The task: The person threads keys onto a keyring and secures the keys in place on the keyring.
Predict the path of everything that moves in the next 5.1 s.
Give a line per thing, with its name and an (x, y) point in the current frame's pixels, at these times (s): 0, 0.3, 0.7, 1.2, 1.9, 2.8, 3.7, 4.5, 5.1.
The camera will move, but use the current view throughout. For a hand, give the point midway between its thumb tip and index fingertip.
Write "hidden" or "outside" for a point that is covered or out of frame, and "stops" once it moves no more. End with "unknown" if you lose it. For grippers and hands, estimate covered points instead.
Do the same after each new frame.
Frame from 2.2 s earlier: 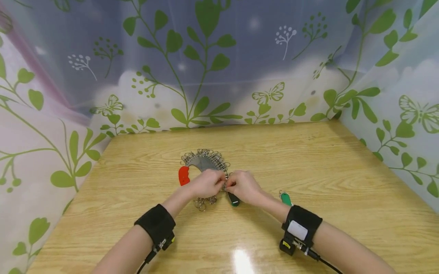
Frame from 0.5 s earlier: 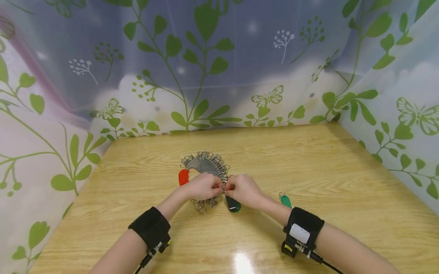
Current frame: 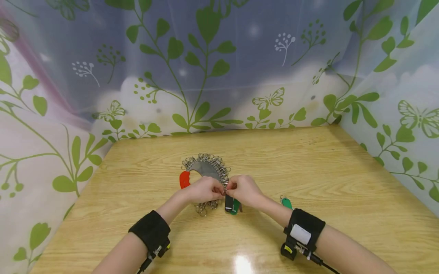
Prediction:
key with black tag: (229, 202) (231, 202) (228, 203) (230, 204) (230, 204) (231, 205) (230, 204) (224, 215) (231, 214)
right hand: (227, 189) (228, 189) (226, 190) (228, 189) (227, 189) (227, 190) (228, 190) (227, 201) (233, 200)

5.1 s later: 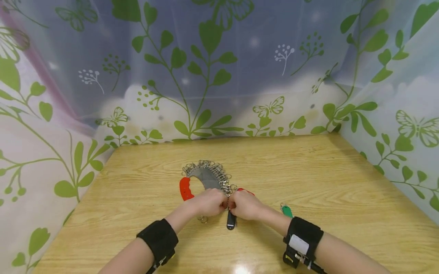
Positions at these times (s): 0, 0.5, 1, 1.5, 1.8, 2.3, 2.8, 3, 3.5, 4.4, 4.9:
key with green tag: (287, 212) (287, 212) (286, 217) (265, 201) (253, 194) (240, 208) (235, 216) (235, 215) (233, 213) (231, 215) hidden
left hand: (222, 205) (225, 203) (214, 198) (215, 204) (217, 206) (214, 197) (214, 201) (215, 202) (218, 203) stops
right hand: (233, 206) (244, 190) (279, 201) (264, 191) (248, 181) (231, 193) (224, 204) (224, 204) (224, 201) (222, 203) (222, 205)

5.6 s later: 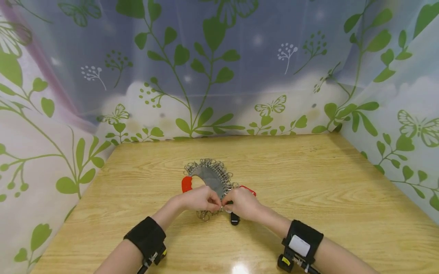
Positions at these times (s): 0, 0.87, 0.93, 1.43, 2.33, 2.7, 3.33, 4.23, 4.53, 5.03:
left hand: (221, 206) (218, 203) (218, 202) (216, 200) (218, 199) stops
right hand: (222, 203) (225, 202) (225, 201) (225, 198) stops

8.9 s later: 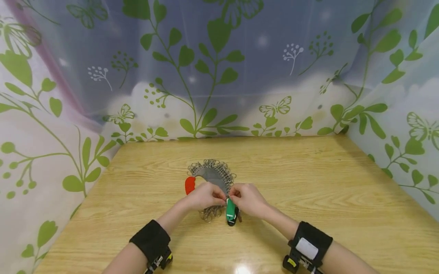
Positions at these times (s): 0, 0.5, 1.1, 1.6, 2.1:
key with green tag: (230, 210) (229, 212) (222, 217) (218, 225) hidden
left hand: (227, 199) (226, 199) (219, 200) (215, 211) unknown
right hand: (230, 195) (229, 196) (227, 203) (223, 212) unknown

